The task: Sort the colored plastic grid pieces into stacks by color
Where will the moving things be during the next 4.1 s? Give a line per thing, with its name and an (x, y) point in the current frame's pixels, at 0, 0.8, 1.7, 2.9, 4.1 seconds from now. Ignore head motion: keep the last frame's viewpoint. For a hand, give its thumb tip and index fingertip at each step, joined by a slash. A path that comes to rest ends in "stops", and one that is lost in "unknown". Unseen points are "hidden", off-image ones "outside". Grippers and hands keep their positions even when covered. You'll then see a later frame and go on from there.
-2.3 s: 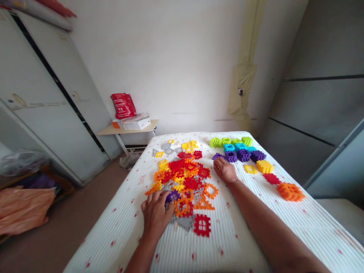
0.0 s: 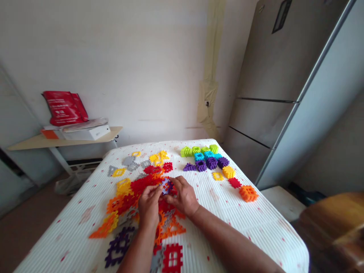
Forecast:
purple square piece with round cutout: (167, 186) (199, 157) (211, 161) hidden hidden
purple window grid piece: (119, 247) (119, 247) (119, 247) (115, 246) (192, 197)
left hand: (162, 186)/(158, 187) (158, 186)/(155, 184) (158, 187)/(156, 185) (110, 260)/(108, 240) (126, 199)/(124, 194)
right hand: (166, 197)/(168, 180) (198, 163)/(200, 156) (212, 162)/(214, 159) (186, 185)/(183, 185) (191, 193)/(198, 188)

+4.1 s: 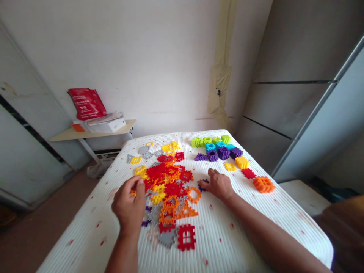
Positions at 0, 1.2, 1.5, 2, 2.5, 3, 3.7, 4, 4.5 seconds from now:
purple window grid piece: (204, 184) (212, 153) (212, 153) hidden hidden hidden hidden hidden hidden
purple square frame piece: (147, 217) (142, 217) (142, 217) (140, 210) (157, 186) (194, 164) (205, 175) (204, 173) (210, 152)
left hand: (142, 183)/(141, 178) (136, 227)/(140, 217) (136, 227)/(142, 221) (136, 223)/(139, 216) (156, 194)/(154, 187) (169, 185)/(165, 175) (159, 189)/(158, 181) stops
right hand: (202, 181)/(209, 176) (210, 155)/(212, 151) (211, 156)/(213, 152) (207, 155)/(207, 153) (187, 172)/(184, 173) (199, 167)/(195, 163) (211, 170)/(213, 169) (205, 177)/(208, 172) (211, 153)/(214, 150)

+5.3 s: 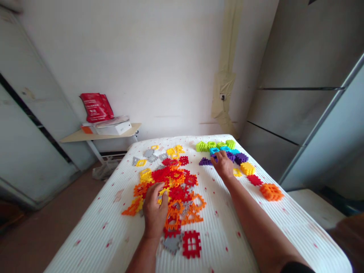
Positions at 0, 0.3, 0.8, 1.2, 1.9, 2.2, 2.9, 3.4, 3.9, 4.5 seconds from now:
solid red square piece: hidden hidden (167, 162) (167, 162) (167, 162) (167, 162) (167, 162) (167, 162) (167, 160) (175, 153)
red window grid piece: (192, 244) (192, 244) (192, 244) (192, 243) (178, 217) (176, 218) (173, 220) (170, 221) stops
orange triangle frame piece: (192, 216) (192, 216) (192, 216) (192, 216) (188, 208) stops
left hand: (163, 193)/(163, 185) (140, 193)/(139, 187) (128, 195)/(126, 191) (186, 242)/(187, 226) (178, 225)/(184, 215) (177, 225)/(185, 218) (175, 226)/(184, 216) (162, 167)/(162, 168) (167, 163)/(161, 161) (172, 156)/(170, 157)
right hand: (212, 157)/(214, 157) (201, 170)/(202, 174) (204, 182)/(203, 185) (203, 185)/(202, 187) (204, 185)/(200, 184) (202, 187)/(197, 180) (200, 188)/(192, 183) (203, 185)/(197, 176) stops

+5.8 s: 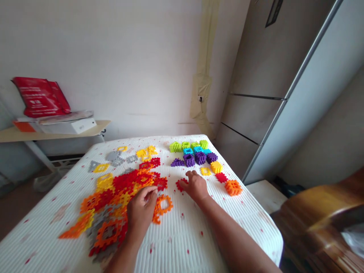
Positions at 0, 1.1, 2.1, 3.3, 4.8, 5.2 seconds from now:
solid red square piece: (183, 184) (221, 176) stops
solid yellow square piece: hidden hidden (100, 182) (100, 182) hidden (119, 171)
left hand: (156, 192)/(157, 190) (152, 199)/(153, 196) (103, 199)/(104, 195) (109, 205)/(116, 199) unknown
right hand: (183, 183)/(186, 178) (225, 177)/(226, 177) (192, 178)/(190, 178) (155, 187)/(162, 188) (164, 176)/(165, 182) (164, 176)/(165, 182)

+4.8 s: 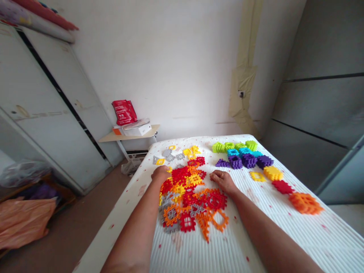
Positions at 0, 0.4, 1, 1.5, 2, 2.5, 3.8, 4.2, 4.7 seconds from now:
solid yellow square piece: hidden (174, 165) (185, 179) (185, 176) (196, 178) (198, 178) (271, 168) stops
right hand: (211, 175)/(212, 181) (212, 175)/(212, 180) (212, 174)/(212, 180) (212, 173)/(211, 177) (196, 189)/(200, 177) (199, 187)/(200, 176) (270, 171)/(275, 168) (270, 171)/(275, 168) (267, 169)/(275, 168)

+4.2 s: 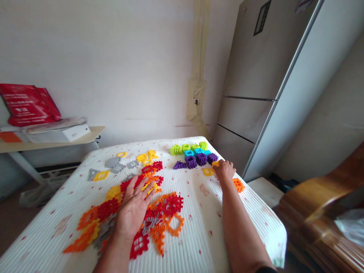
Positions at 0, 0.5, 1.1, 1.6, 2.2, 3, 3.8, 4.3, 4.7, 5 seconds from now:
solid yellow square piece: (142, 158) (142, 158) (142, 158) (144, 155) (115, 166) (166, 202) (186, 183) (186, 181) (201, 163) (216, 161)
left hand: (139, 190)/(137, 176) (139, 192)/(136, 177) (139, 156)/(138, 156) (147, 156)/(144, 154) (118, 164)/(117, 164) (155, 208)/(162, 205) (155, 201)/(161, 190) (155, 200)/(159, 192) stops
right hand: (216, 166)/(219, 163) (214, 165)/(219, 163) (182, 183)/(180, 186) (182, 182)/(181, 186) (180, 182)/(181, 186) (174, 197)/(169, 194) (191, 184)/(188, 178) (183, 184)/(190, 178) (201, 167)/(204, 162) (216, 163)/(220, 162)

